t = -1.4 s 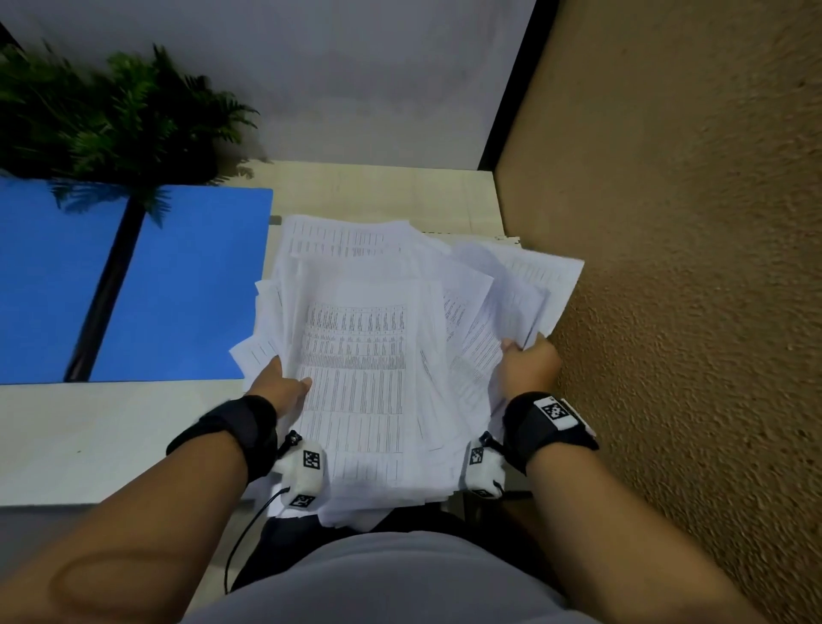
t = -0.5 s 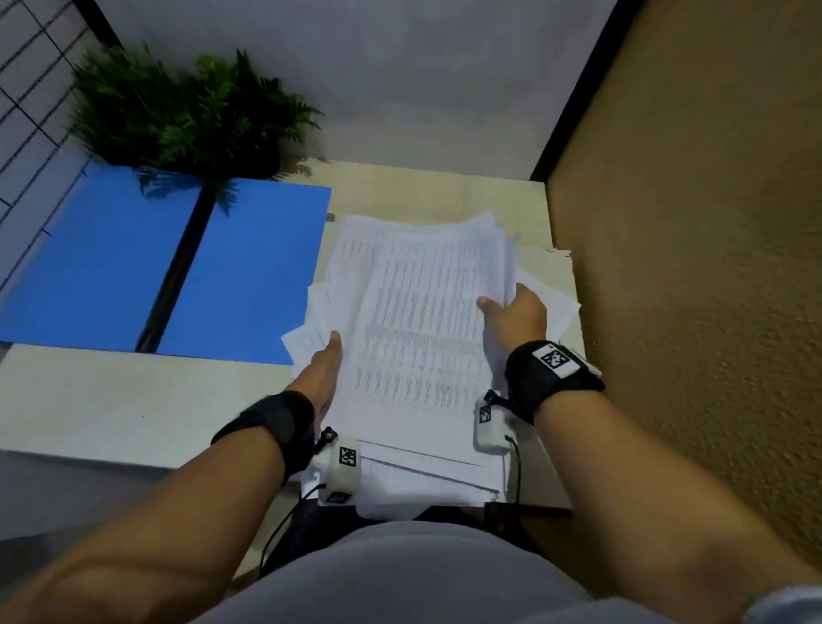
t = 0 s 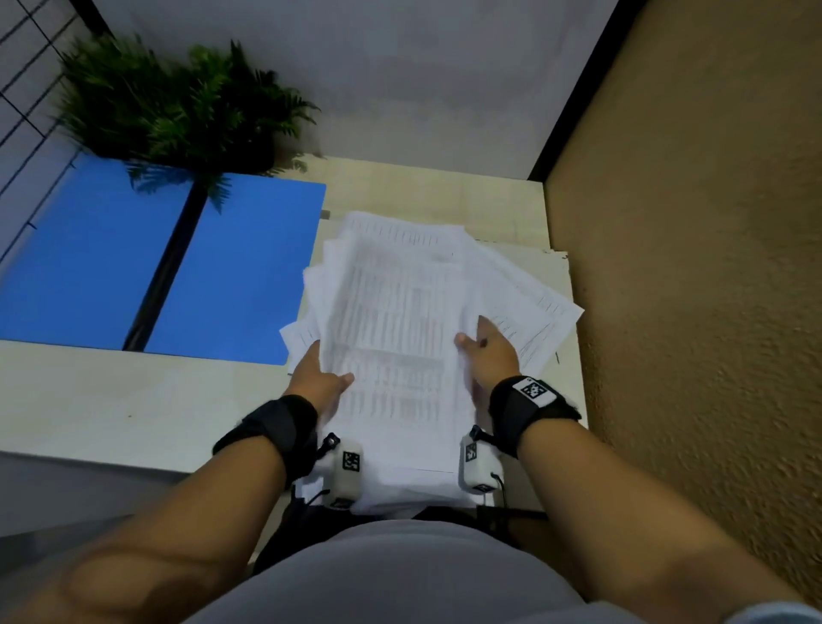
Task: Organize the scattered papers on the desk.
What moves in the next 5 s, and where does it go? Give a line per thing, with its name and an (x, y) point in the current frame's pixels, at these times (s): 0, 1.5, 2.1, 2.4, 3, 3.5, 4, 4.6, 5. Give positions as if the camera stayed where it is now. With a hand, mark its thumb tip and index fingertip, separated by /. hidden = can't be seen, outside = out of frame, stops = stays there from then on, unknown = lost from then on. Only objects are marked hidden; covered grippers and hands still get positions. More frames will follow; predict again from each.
stack of printed white papers: (401, 360) (409, 353) (404, 375) (397, 381) (388, 378) (396, 376) (392, 375) stops
left hand: (349, 375)/(338, 348) (330, 347)/(326, 352) (325, 361)/(319, 338) (339, 369)/(328, 344) (345, 372)/(331, 348) (322, 363)/(318, 360) (330, 361)/(319, 362) (337, 386)/(327, 362) (340, 393)/(335, 355)
right hand: (463, 334)/(480, 321) (556, 275)/(556, 263) (522, 353)/(511, 333) (482, 335)/(471, 337) (441, 325)/(440, 308) (517, 354)/(500, 303) (491, 339)/(476, 319) (488, 355)/(498, 343) (490, 341)/(500, 342)

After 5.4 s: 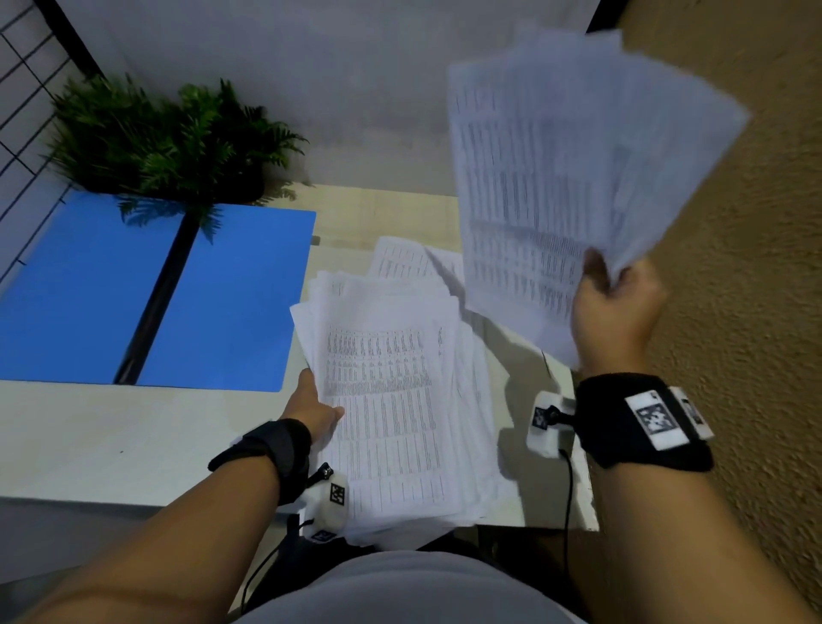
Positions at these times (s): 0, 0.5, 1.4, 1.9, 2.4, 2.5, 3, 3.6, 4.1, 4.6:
stack of printed white papers: (392, 399) (396, 398) (368, 395) (378, 401) (422, 415) (424, 413) (426, 408) (449, 395) (456, 404) (450, 397)
left hand: (340, 417)/(334, 375) (347, 371)/(328, 368) (314, 393)/(299, 384) (319, 401)/(310, 382) (370, 395)/(357, 374) (373, 389)/(357, 372) (373, 355)/(362, 364) (339, 326)/(343, 316) (373, 290)/(362, 252) (397, 454)/(373, 435)
right hand: (594, 247)/(590, 256) (446, 370)/(462, 360) (449, 350)/(470, 345) (482, 360)/(480, 364) (508, 394)/(491, 392) (510, 397)/(499, 395) (463, 412)/(473, 398) (497, 402)/(501, 395) (510, 387)/(517, 388) (505, 370)/(514, 373)

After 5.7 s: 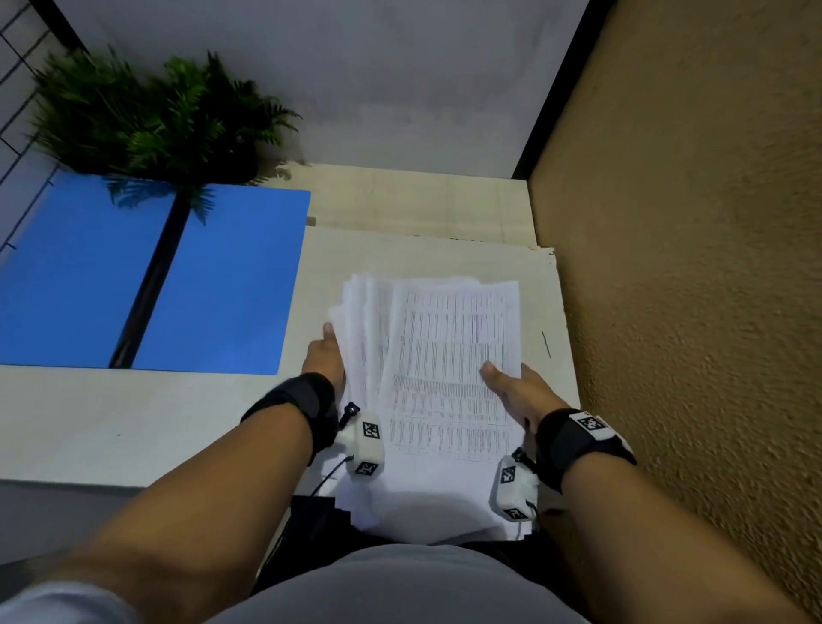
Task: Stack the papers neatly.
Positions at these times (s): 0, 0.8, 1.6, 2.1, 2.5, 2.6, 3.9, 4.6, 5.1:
stack of printed white papers: (437, 399) (438, 274) (433, 276) (422, 267) (431, 271) (432, 270) (430, 268) (421, 272) (421, 285)
left hand: (327, 328)/(332, 342) (390, 309)/(374, 271) (358, 284)/(356, 233) (326, 213)/(348, 192) (345, 189)/(333, 161) (349, 183)/(331, 155) (329, 167)/(334, 166) (331, 164)/(334, 165) (325, 168)/(329, 176)
right hand: (480, 359)/(494, 361) (498, 320)/(499, 289) (585, 273)/(578, 231) (537, 215)/(617, 134) (585, 211)/(579, 205) (568, 212)/(580, 188) (581, 199)/(585, 187) (548, 214)/(552, 203) (561, 200)/(555, 206)

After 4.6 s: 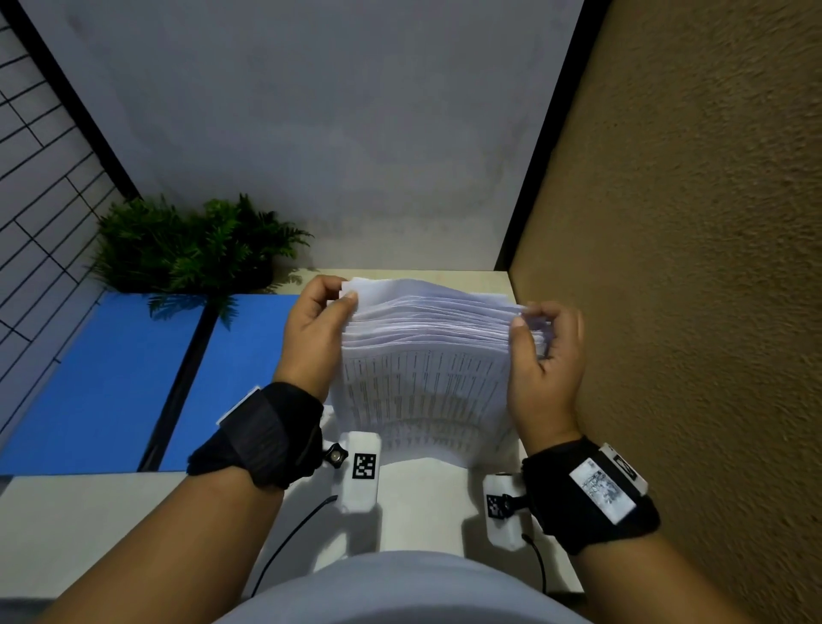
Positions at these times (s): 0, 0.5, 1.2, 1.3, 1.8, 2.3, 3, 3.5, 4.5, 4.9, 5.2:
stack of printed white papers: (428, 371) (429, 382) (434, 393) (433, 398) (439, 379) (423, 378) (413, 390) (413, 391) (420, 337) (418, 379) (419, 366)
left hand: (354, 293)/(358, 296) (350, 297)/(354, 304) (404, 366)/(369, 303) (392, 374)/(366, 307) (389, 339)/(386, 317) (372, 339)/(335, 312) (336, 308)/(337, 324) (365, 352)/(347, 318) (374, 311)/(353, 274) (383, 375)/(364, 332) (377, 369)/(361, 335)
right hand: (520, 320)/(522, 314) (528, 311)/(524, 316) (480, 363)/(500, 346) (484, 366)/(504, 352) (484, 370)/(500, 341) (477, 367)/(518, 323) (500, 325)/(496, 333) (480, 341)/(492, 319) (466, 350)/(481, 333) (459, 394)/(473, 359) (461, 371)/(472, 342)

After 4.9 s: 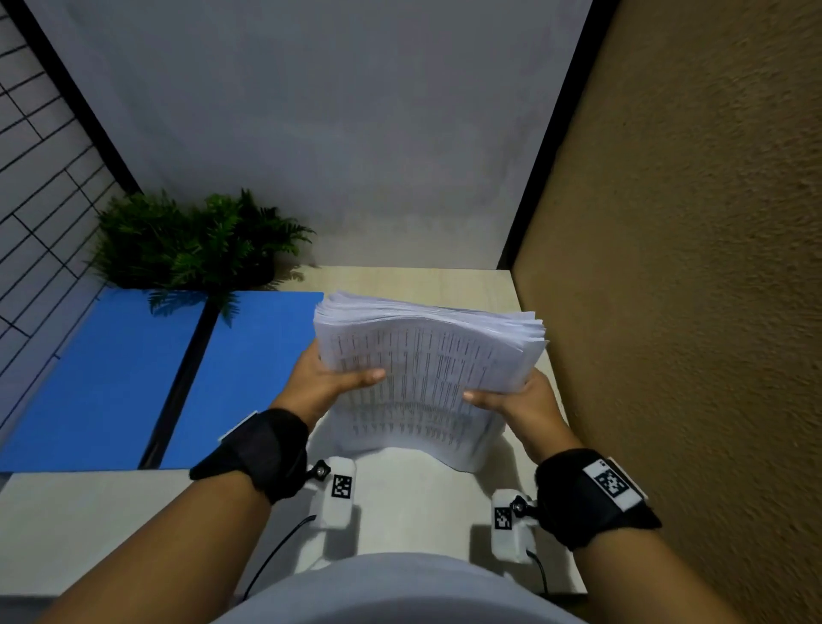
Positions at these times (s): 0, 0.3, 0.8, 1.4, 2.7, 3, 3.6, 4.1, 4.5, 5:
stack of printed white papers: (424, 380) (424, 366) (427, 359) (424, 353) (423, 363) (419, 358) (419, 363) (428, 363) (426, 360) (429, 368)
left hand: (389, 375)/(369, 331) (383, 369)/(365, 335) (397, 366)/(365, 322) (407, 363)/(351, 283) (351, 283)/(365, 305) (359, 275)/(366, 300) (374, 310)/(363, 297) (398, 355)/(365, 310) (395, 351)/(381, 326) (405, 378)/(370, 326)
right hand: (464, 395)/(478, 360) (466, 372)/(478, 342) (462, 365)/(509, 327) (485, 328)/(511, 305) (518, 306)/(507, 313) (496, 311)/(480, 310) (484, 324)/(501, 307) (480, 333)/(511, 312) (467, 350)/(482, 328) (475, 366)/(542, 315)

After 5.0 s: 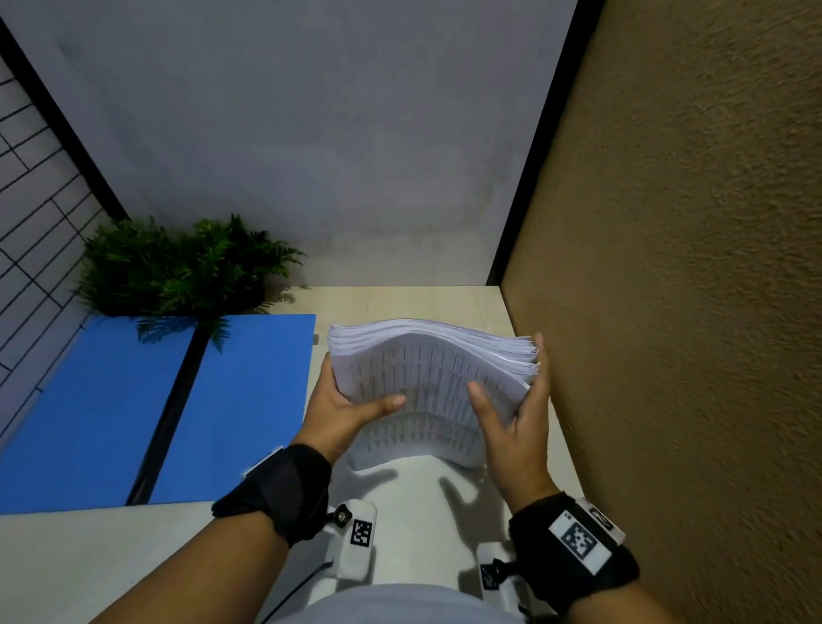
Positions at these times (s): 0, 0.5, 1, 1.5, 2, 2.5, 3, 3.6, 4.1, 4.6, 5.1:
stack of printed white papers: (426, 390) (430, 384) (425, 388) (426, 391) (423, 386) (417, 387) (416, 377) (423, 380) (421, 381) (423, 368) (413, 373)
left hand: (403, 401)/(366, 349) (403, 393)/(352, 320) (399, 387)/(360, 329) (384, 387)/(374, 361) (382, 330)/(358, 321) (363, 314)/(360, 312) (389, 360)/(353, 310) (369, 379)/(375, 353) (369, 361)/(369, 340) (382, 347)/(356, 272) (321, 365)/(314, 346)
right hand: (473, 388)/(536, 335) (489, 374)/(536, 337) (472, 388)/(546, 336) (458, 387)/(493, 330) (478, 350)/(512, 312) (469, 349)/(488, 322) (459, 352)/(476, 324) (458, 376)/(470, 354) (462, 367)/(477, 344) (456, 356)/(459, 344) (503, 371)/(527, 358)

